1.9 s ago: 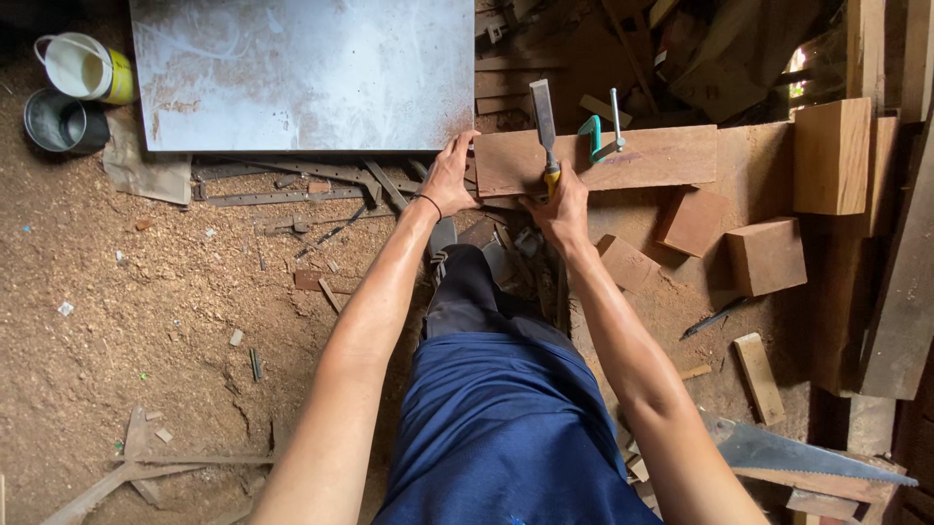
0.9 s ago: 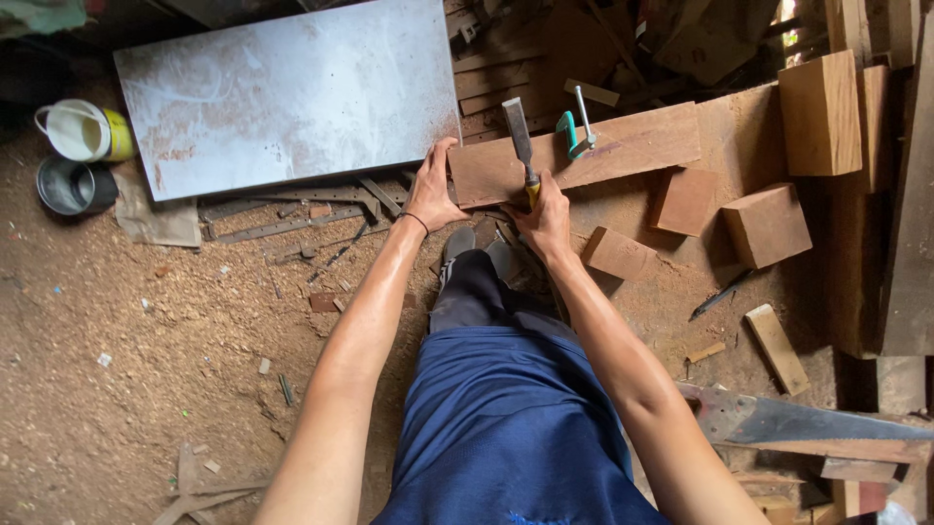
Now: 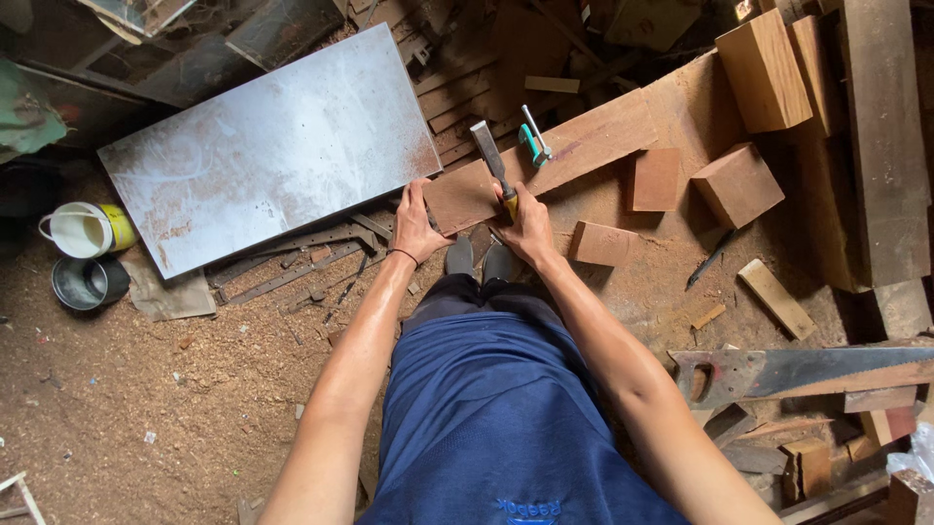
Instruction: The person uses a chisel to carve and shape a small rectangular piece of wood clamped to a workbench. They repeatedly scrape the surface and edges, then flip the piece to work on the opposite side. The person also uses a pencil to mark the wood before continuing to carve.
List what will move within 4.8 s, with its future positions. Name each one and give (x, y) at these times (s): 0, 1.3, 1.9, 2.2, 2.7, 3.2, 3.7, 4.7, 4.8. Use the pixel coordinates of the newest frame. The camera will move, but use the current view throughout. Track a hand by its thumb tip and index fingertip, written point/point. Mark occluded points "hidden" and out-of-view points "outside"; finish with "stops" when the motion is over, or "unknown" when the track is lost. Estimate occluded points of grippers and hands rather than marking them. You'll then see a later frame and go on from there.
chisel with yellow handle: (498, 171) (508, 154) (505, 153) (504, 153) (521, 138) (767, 229) (752, 292) stops
dark marking pencil: (711, 258) (711, 258) (711, 258) (711, 258) (711, 258) (711, 258) (729, 254) (696, 248) (684, 238)
small rectangular wood block: (458, 198) (463, 199) (461, 198) (462, 199) (477, 194) stops
left hand: (461, 239)/(430, 181) (424, 180)/(436, 196) (426, 183)/(436, 199) (425, 184)/(436, 200) (421, 159)/(401, 149) (711, 206)/(714, 166) (714, 288)/(712, 279) (664, 209)/(683, 226) (658, 206)/(681, 220)
right hand: (488, 219)/(509, 197) (482, 194)/(494, 171) (482, 192)/(497, 169) (481, 191)/(495, 169) (507, 179)/(519, 166) (745, 253)/(737, 264) (738, 303)/(739, 309) (712, 248)/(696, 258) (692, 242)/(677, 251)

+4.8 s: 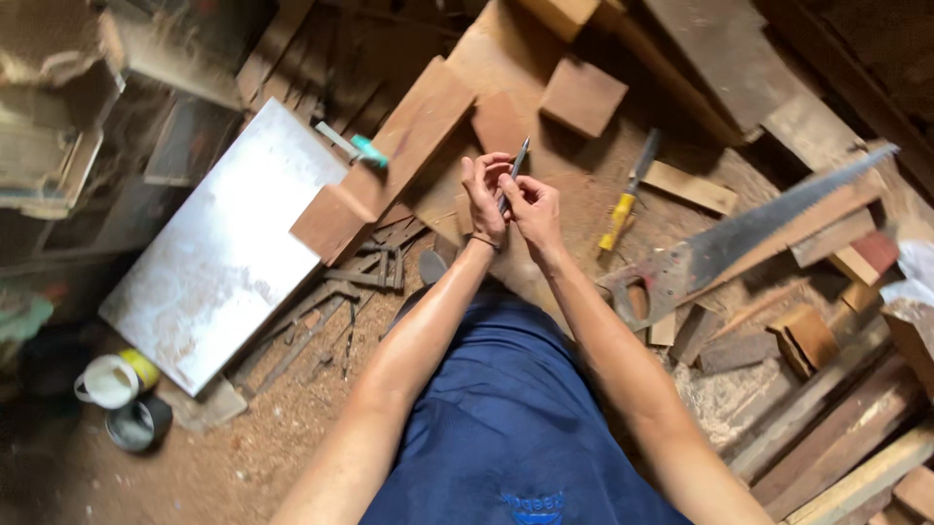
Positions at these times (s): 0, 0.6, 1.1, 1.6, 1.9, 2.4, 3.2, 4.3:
dark marking pencil: (514, 175) (408, 199) (386, 190) (386, 191) (383, 191) (389, 196) (409, 209) (384, 195)
small rectangular wood block: (331, 225) (356, 225) stops
left hand: (463, 163)/(503, 160) (307, 196)/(317, 202) (322, 193)/(335, 198) stops
right hand: (504, 180)/(500, 193) (389, 208)/(389, 197) (347, 192)/(344, 180) (350, 194)/(348, 182) (348, 195)/(346, 185) (354, 200)/(352, 190) (371, 212)/(369, 205) (348, 199)/(347, 191)

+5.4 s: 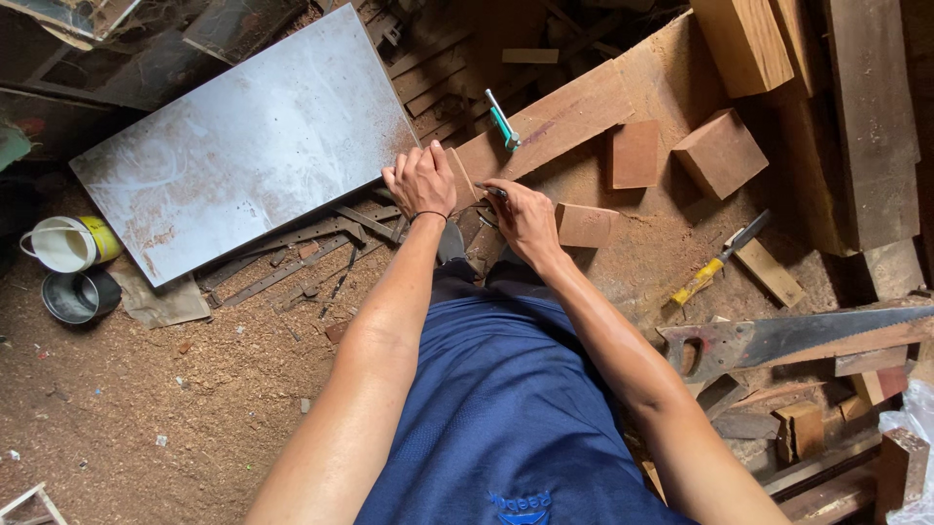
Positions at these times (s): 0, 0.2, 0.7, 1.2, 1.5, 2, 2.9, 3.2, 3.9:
dark marking pencil: (495, 191) (494, 190) (495, 179) (481, 159) (483, 161) (496, 209) (550, 180) (588, 194) (687, 228)
small rectangular wood block: (445, 182) (446, 182) (445, 181) (445, 179) (446, 179) (446, 178) (436, 180) (464, 194) (654, 183)
left hand: (435, 142)/(437, 156) (436, 142)/(438, 158) (435, 141)/(438, 159) (436, 140)/(437, 151) (436, 140)/(437, 151) (435, 137)/(437, 151) (447, 219)/(431, 146) (475, 240)/(477, 165) (623, 209)/(697, 165)
right hand: (487, 193)/(487, 182) (486, 192)/(484, 182) (490, 184)/(488, 170) (471, 164)/(470, 150) (474, 164)/(474, 152) (492, 212)/(492, 201) (546, 169)/(573, 133) (588, 182)/(622, 151) (697, 213)/(696, 203)

